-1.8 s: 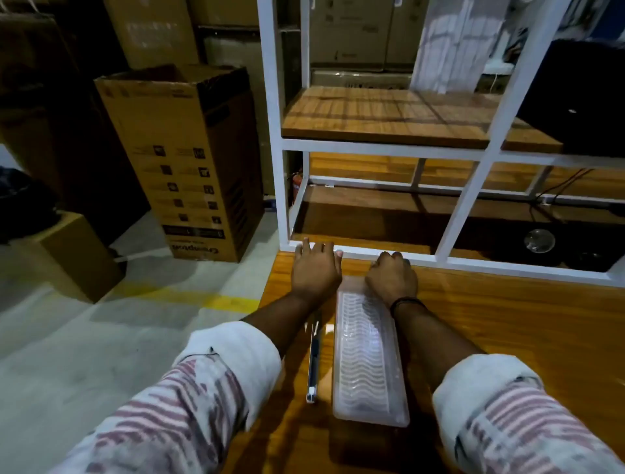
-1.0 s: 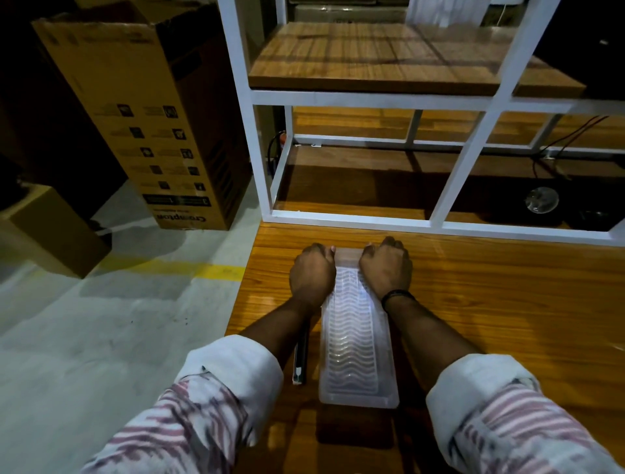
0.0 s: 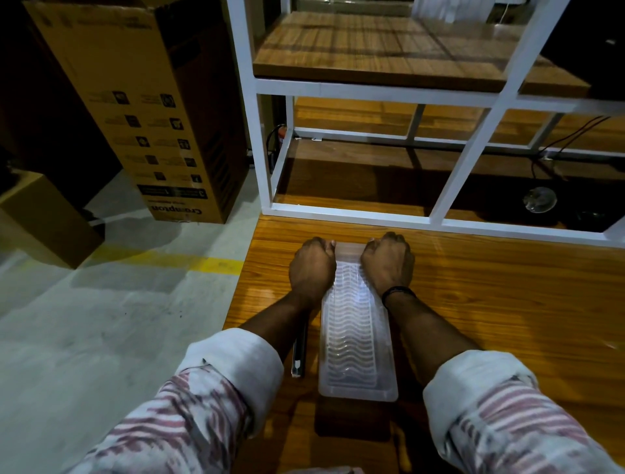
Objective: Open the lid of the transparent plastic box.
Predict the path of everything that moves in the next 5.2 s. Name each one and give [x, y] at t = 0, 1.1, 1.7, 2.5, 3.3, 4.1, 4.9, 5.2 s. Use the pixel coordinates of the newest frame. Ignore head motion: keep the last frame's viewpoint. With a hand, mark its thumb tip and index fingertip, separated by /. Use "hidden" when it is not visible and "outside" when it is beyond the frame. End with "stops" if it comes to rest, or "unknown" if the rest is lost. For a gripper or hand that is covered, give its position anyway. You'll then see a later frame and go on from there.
transparent plastic lid: [355, 317] [355, 317] [355, 317] [355, 312] [354, 315] [354, 317] [409, 323] [421, 320]
left hand: [331, 237]/[328, 247] [331, 237]/[327, 247] [309, 288]/[318, 288] [312, 315]/[321, 289] [302, 368]/[325, 344] [313, 354]/[326, 339] [321, 354]/[324, 337] [321, 352]/[324, 338]
right hand: [373, 238]/[382, 244] [374, 234]/[383, 237] [393, 299]/[390, 302] [378, 301]/[380, 304] [347, 384]/[364, 344] [318, 379]/[350, 333] [442, 356]/[436, 334] [445, 366]/[447, 341]

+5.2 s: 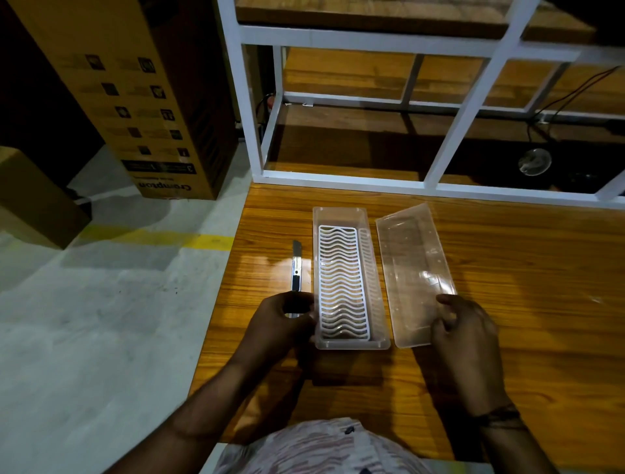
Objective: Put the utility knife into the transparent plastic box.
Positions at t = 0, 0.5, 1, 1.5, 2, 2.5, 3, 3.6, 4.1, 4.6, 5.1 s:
silver and black utility knife: [296, 279] [296, 279] [297, 279] [297, 283] [314, 261] [335, 258] [344, 261] [346, 263] [347, 264] [341, 271] [339, 269]
left hand: [317, 312]/[320, 298] [305, 307]/[283, 296] [300, 297]/[284, 294] [300, 299]/[294, 303] [319, 273]/[315, 281] [347, 288]/[329, 268] [351, 333]/[342, 256] [351, 324]/[341, 254] [354, 326]/[342, 258] [327, 322]/[318, 264] [327, 324]/[317, 263]
right hand: [438, 321]/[441, 298] [426, 325]/[433, 317] [419, 319]/[424, 307] [414, 313]/[415, 298] [366, 273]/[362, 269] [339, 239]/[330, 248] [346, 245]/[337, 246] [350, 266]/[342, 263] [349, 277]/[343, 271] [336, 289]/[343, 292] [341, 285]/[343, 277]

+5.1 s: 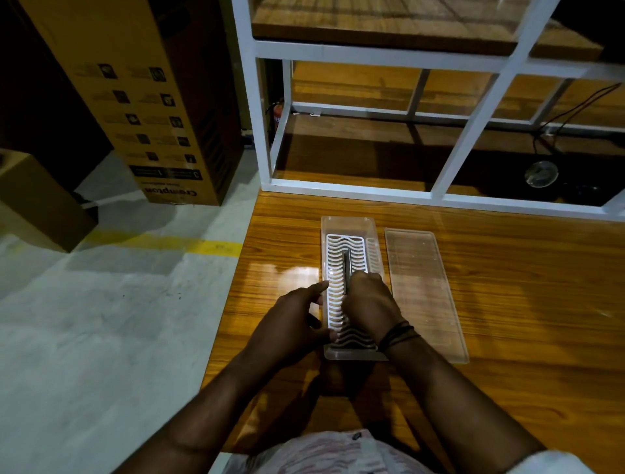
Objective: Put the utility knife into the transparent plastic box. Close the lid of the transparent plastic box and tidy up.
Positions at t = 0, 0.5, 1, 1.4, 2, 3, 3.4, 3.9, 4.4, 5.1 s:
transparent plastic lid: [425, 291] [425, 291] [422, 288] [423, 288] [367, 230] [359, 282] [360, 282] [359, 281] [358, 278] [354, 277]
left hand: [336, 334]/[327, 272] [340, 333]/[329, 273] [338, 309]/[322, 268] [335, 303]/[320, 272] [362, 257]/[372, 256] [321, 291]/[322, 270] [329, 329]/[326, 314] [323, 340]/[321, 326] [321, 327]/[320, 318] [321, 288]/[318, 286]
right hand: [350, 295]/[351, 286] [354, 298]/[356, 295] [416, 313]/[450, 306] [422, 317]/[460, 297] [380, 289]/[374, 242] [392, 313]/[388, 306] [392, 310]/[390, 302] [389, 358]/[388, 310] [382, 351]/[381, 314] [383, 288]/[379, 275]

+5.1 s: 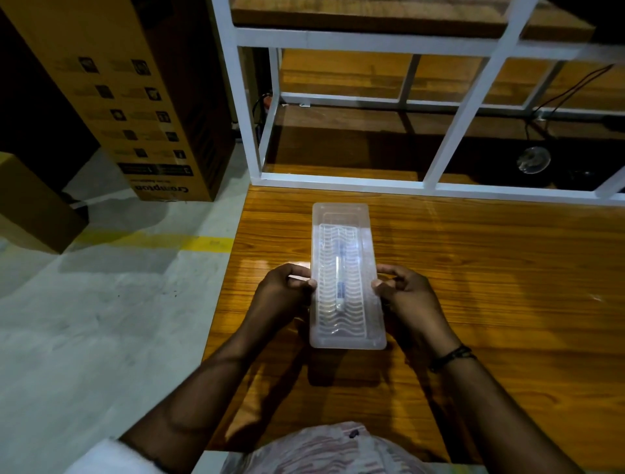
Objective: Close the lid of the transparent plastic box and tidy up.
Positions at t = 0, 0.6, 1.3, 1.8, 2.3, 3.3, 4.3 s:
left hand: [313, 283]/[310, 281] [315, 245]/[308, 224] [318, 248]/[317, 205] [317, 246]/[317, 206] [314, 277]/[313, 245] [315, 350]/[318, 268] [315, 347]/[317, 294]
right hand: [376, 281]/[372, 268] [371, 243]/[374, 228] [366, 247]/[361, 210] [369, 246]/[362, 215] [368, 276]/[364, 264] [379, 349]/[368, 278] [377, 352]/[364, 293]

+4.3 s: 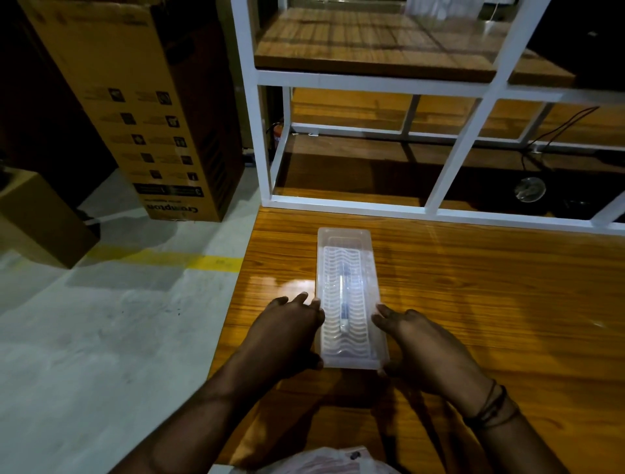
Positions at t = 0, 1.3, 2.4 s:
left hand: [320, 361]/[323, 310] [336, 365]/[329, 302] [337, 363]/[327, 311]
right hand: [381, 368]/[368, 310] [344, 304]/[343, 231] [350, 300]/[344, 262]

